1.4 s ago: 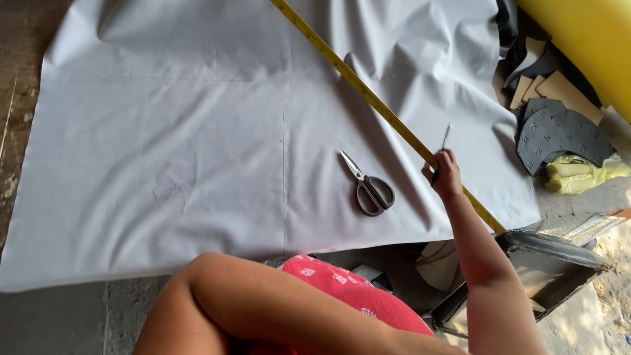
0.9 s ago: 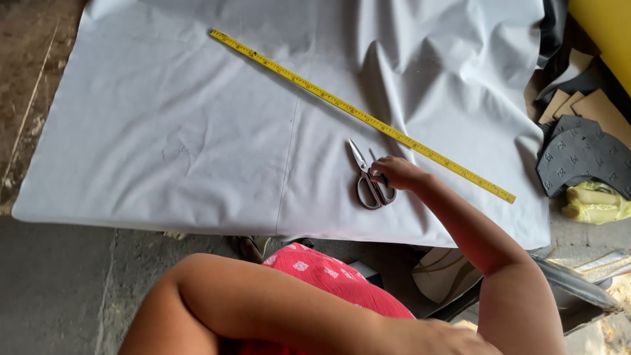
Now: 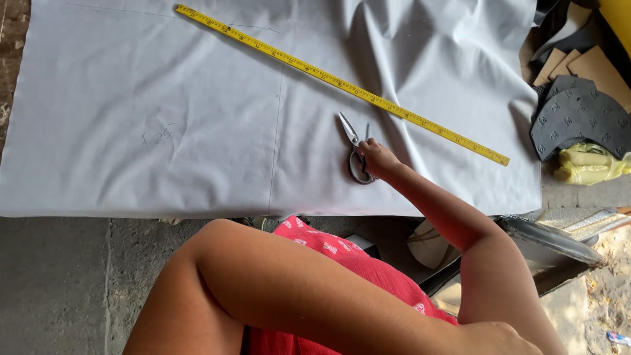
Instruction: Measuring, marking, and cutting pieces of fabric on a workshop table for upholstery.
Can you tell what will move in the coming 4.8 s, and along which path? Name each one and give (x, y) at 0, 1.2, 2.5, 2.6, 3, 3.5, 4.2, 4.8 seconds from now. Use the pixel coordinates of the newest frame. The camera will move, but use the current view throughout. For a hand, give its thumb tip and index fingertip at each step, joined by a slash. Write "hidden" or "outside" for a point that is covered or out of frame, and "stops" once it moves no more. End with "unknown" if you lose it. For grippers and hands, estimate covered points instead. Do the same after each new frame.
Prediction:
ballpoint pen with black cap: (367, 138) (391, 127) (348, 97) stops
scissors with dark handles: (356, 150) (356, 150) (356, 150) (360, 144) (357, 173) (291, 313) (268, 294) (263, 266)
large light grey fabric sheet: (281, 108) (281, 108) (273, 137) (276, 147) (274, 172) (274, 179) (276, 182) (272, 169)
left hand: (579, 333)/(618, 316) outside/(367, 352) (243, 211)/(252, 208) (244, 222)/(251, 220) (262, 263)/(266, 250) (276, 248)/(272, 250) (276, 254)/(271, 252) (269, 262)/(263, 262)
right hand: (360, 169)/(362, 153) (373, 142)/(383, 124) (363, 138)/(373, 119) (365, 162)/(375, 143) (352, 193)/(368, 169) (282, 313)/(288, 312) (260, 285)/(268, 288) (257, 255)/(263, 264)

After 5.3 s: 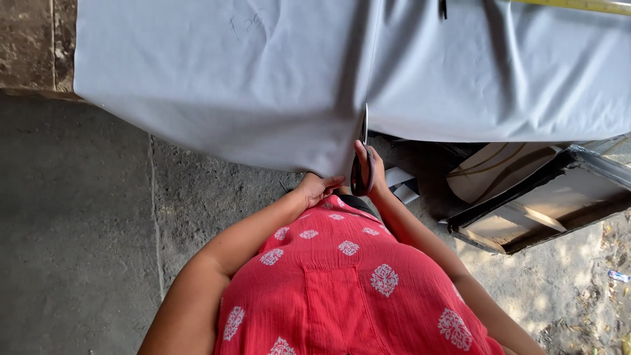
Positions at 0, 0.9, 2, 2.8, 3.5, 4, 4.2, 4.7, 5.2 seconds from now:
yellow measuring ruler: (582, 4) (582, 4) (582, 4) outside stops
scissors with dark handles: (364, 150) (368, 97) (431, 61) outside (391, 52) (373, 38) (379, 17) outside outside
large light grey fabric sheet: (350, 64) (355, 42) (374, 3) outside outside outside outside outside outside
left hand: (346, 180)/(339, 177) (321, 181)/(316, 172) (249, 124)/(244, 138) (344, 65)/(363, 51) (350, 74)/(367, 44) (344, 89)/(354, 64) (342, 84)/(357, 57) (340, 92)/(359, 66) (332, 91)/(352, 64)
right hand: (355, 139)/(354, 151) (359, 74)/(359, 93) (417, 57)/(426, 47) outside (383, 39)/(381, 64) (367, 15)/(368, 44) (368, 1)/(371, 29) outside/(378, 5) outside

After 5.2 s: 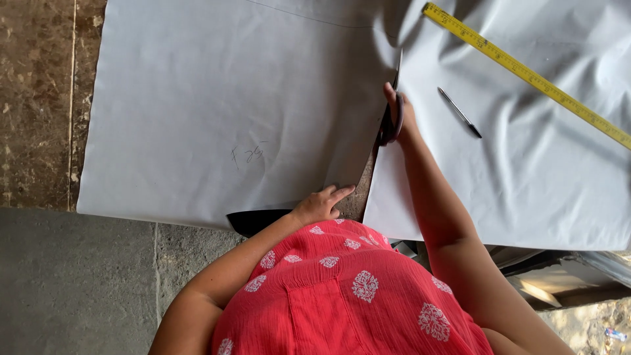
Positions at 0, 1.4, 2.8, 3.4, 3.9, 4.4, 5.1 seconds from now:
scissors with dark handles: (395, 101) (430, 96) (368, 105) (346, 107) (320, 107) (304, 104) (273, 96)
large light grey fabric sheet: (414, 84) (407, 53) (373, 48) (348, 50) (331, 52) (322, 41) (304, 33)
left hand: (334, 210)/(354, 188) (357, 184)/(348, 182) (379, 142)/(377, 139) (381, 164)/(379, 161) (375, 195)/(370, 195) (361, 211)/(352, 187) (361, 212)/(356, 190)
right hand: (380, 81)/(383, 100) (418, 107)/(427, 109) (352, 114)/(363, 111) (328, 116)/(343, 114) (303, 119)/(318, 116) (287, 114)/(302, 110) (253, 104)/(272, 102)

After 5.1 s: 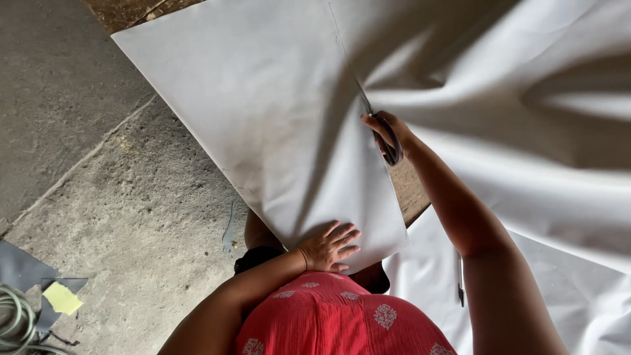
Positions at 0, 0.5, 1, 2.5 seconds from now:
scissors with dark handles: (378, 123) (363, 88) (349, 49) (439, 206)
large light grey fabric sheet: (439, 104) (431, 83) (432, 68) (525, 191)
left hand: (347, 269)/(358, 248) (348, 270)/(360, 247) (349, 272)/(361, 250) (334, 245)/(345, 246)
right hand: (360, 114)/(368, 125) (348, 78)/(361, 95) (332, 38)/(346, 54) (380, 231)/(405, 215)

